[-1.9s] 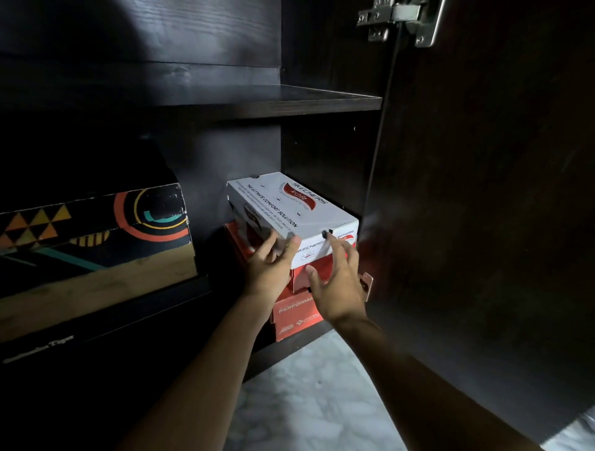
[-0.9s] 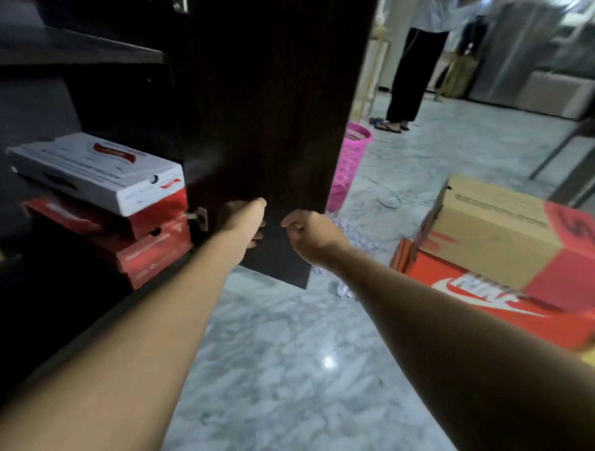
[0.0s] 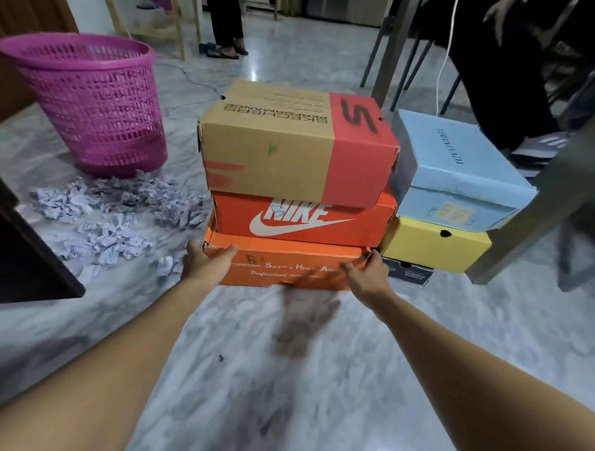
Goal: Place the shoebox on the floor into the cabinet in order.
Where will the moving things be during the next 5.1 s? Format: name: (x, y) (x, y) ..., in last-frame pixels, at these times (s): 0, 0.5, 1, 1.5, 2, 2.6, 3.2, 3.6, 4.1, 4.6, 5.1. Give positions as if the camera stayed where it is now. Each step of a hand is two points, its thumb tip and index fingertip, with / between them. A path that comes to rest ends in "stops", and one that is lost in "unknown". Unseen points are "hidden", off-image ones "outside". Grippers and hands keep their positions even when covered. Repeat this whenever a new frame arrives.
tan and red Skechers shoebox: (296, 144) (294, 146) (263, 185) (207, 228) (166, 275) outside hidden hidden hidden hidden hidden
red Nike shoebox: (299, 219) (299, 221) (274, 282) (237, 343) (169, 328) stops
orange Dr. Osha shoebox: (286, 263) (286, 264) (259, 340) (213, 427) outside stops
left hand: (240, 240)/(206, 240) (225, 242)/(208, 248) (177, 312)/(152, 299) (121, 393)/(90, 377) outside unknown
right hand: (342, 262)/(364, 253) (342, 254)/(361, 253) (326, 312)/(367, 292) (306, 369)/(345, 337) (411, 293)/(363, 285) (224, 247)/(196, 246) unknown

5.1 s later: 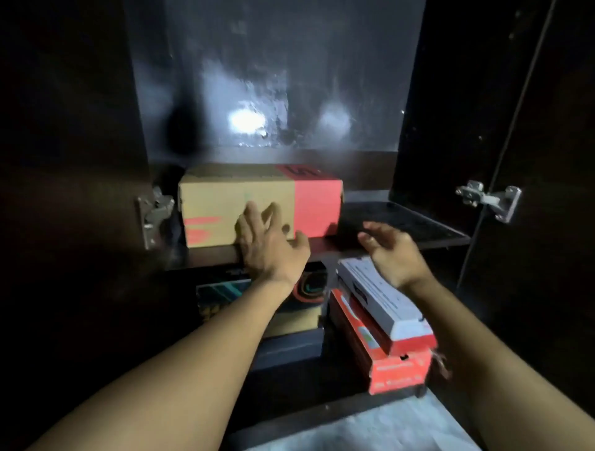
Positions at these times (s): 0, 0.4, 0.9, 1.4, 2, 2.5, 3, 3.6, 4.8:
red Nike shoebox: outside outside outside outside outside outside outside (350, 116) (259, 139)
left hand: (297, 229)/(275, 203) (471, 359)/(466, 339) outside outside outside outside/(565, 449) (430, 154)/(418, 194) (220, 37)/(212, 79) (251, 170)/(218, 139)
right hand: (359, 237)/(360, 227) (570, 410)/(551, 397) outside unknown

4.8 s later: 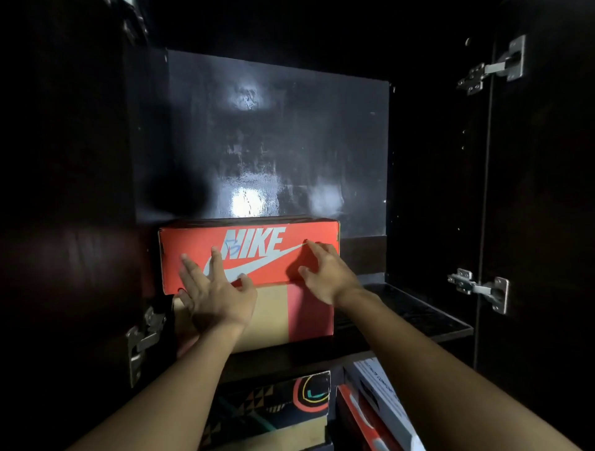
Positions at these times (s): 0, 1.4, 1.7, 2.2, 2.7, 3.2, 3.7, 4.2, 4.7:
red Nike shoebox: (249, 253) hidden hidden hidden hidden (267, 256) stops
orange Dr. Osha shoebox: hidden hidden hidden hidden outside outside outside (335, 151) (286, 176)
left hand: (243, 277)/(213, 249) outside outside outside outside outside (360, 250)/(353, 264) (249, 109)/(217, 113) (225, 148)/(192, 121)

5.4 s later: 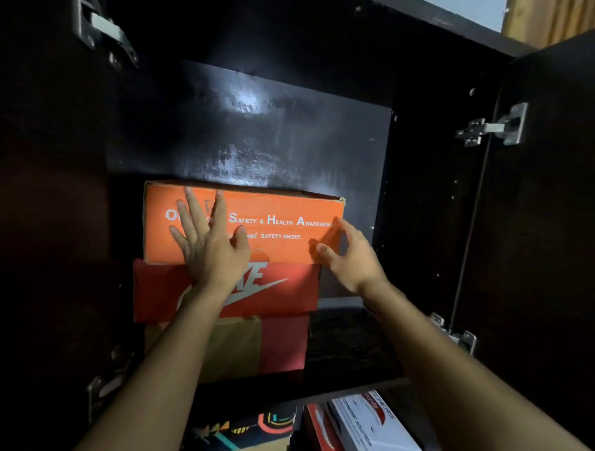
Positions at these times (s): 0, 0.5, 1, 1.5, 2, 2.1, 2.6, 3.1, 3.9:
orange Dr. Osha shoebox: (244, 226) (248, 208) stops
left hand: (241, 229)/(220, 192) (455, 384)/(459, 383) unknown
right hand: (316, 241)/(337, 217) (510, 420)/(503, 403) unknown

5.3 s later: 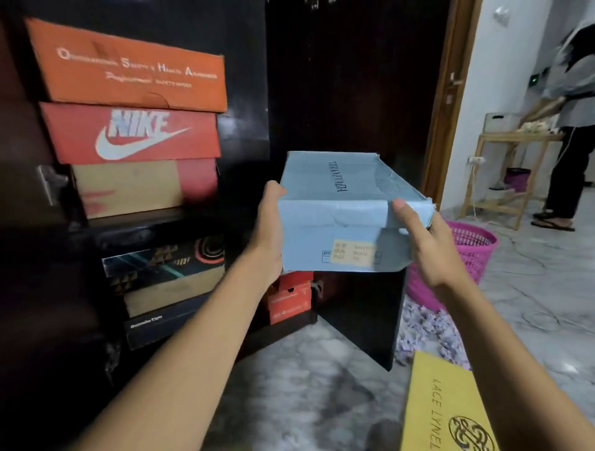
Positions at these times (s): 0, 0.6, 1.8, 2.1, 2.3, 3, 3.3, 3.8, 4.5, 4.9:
light blue Veranevada shoebox: (349, 212) (286, 181) (272, 176) stops
yellow Lace Lynelle shoebox: (448, 409) (448, 409) (448, 409) (448, 409) (448, 409) (450, 450) (446, 445) (382, 369) (326, 194) (299, 146)
left hand: (289, 193)/(311, 210) (241, 152)/(250, 169) (261, 169)/(248, 164) (313, 210)/(302, 206) (377, 276)/(373, 273) (420, 430)/(408, 444) (428, 437)/(417, 436) (346, 375)/(351, 380) (277, 184)/(290, 191) (267, 114)/(276, 132)
right hand: (397, 201)/(392, 191) (296, 181)/(320, 164) (292, 198)/(300, 184) (348, 238)/(342, 232) (417, 305)/(407, 301) outside outside (415, 387)/(410, 367) (358, 214)/(358, 204) (336, 133)/(335, 133)

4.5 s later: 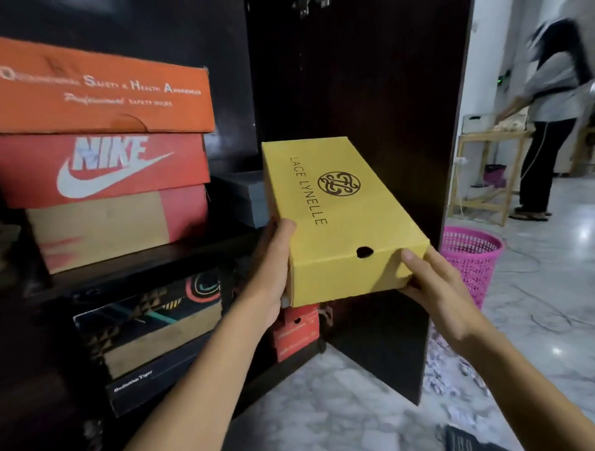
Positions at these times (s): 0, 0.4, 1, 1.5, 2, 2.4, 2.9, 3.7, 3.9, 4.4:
yellow Lace Lynelle shoebox: (339, 219) (296, 154) (277, 157) (268, 160) stops
black Skechers GoWalk shoebox: (470, 441) (470, 441) (470, 441) (470, 441) (470, 441) (470, 441) outside outside outside (439, 349)
left hand: (292, 219)/(304, 223) (268, 133)/(277, 153) (272, 136)/(252, 133) (264, 139)/(253, 137) (294, 171)/(278, 162) (416, 341)/(407, 324) outside outside outside (367, 331)/(361, 332)
right hand: (403, 253)/(391, 235) (352, 151)/(350, 151) (307, 153)/(327, 146) (280, 170)/(290, 149) (329, 216)/(329, 202) (448, 383)/(448, 380) outside outside outside (404, 359)/(408, 323)

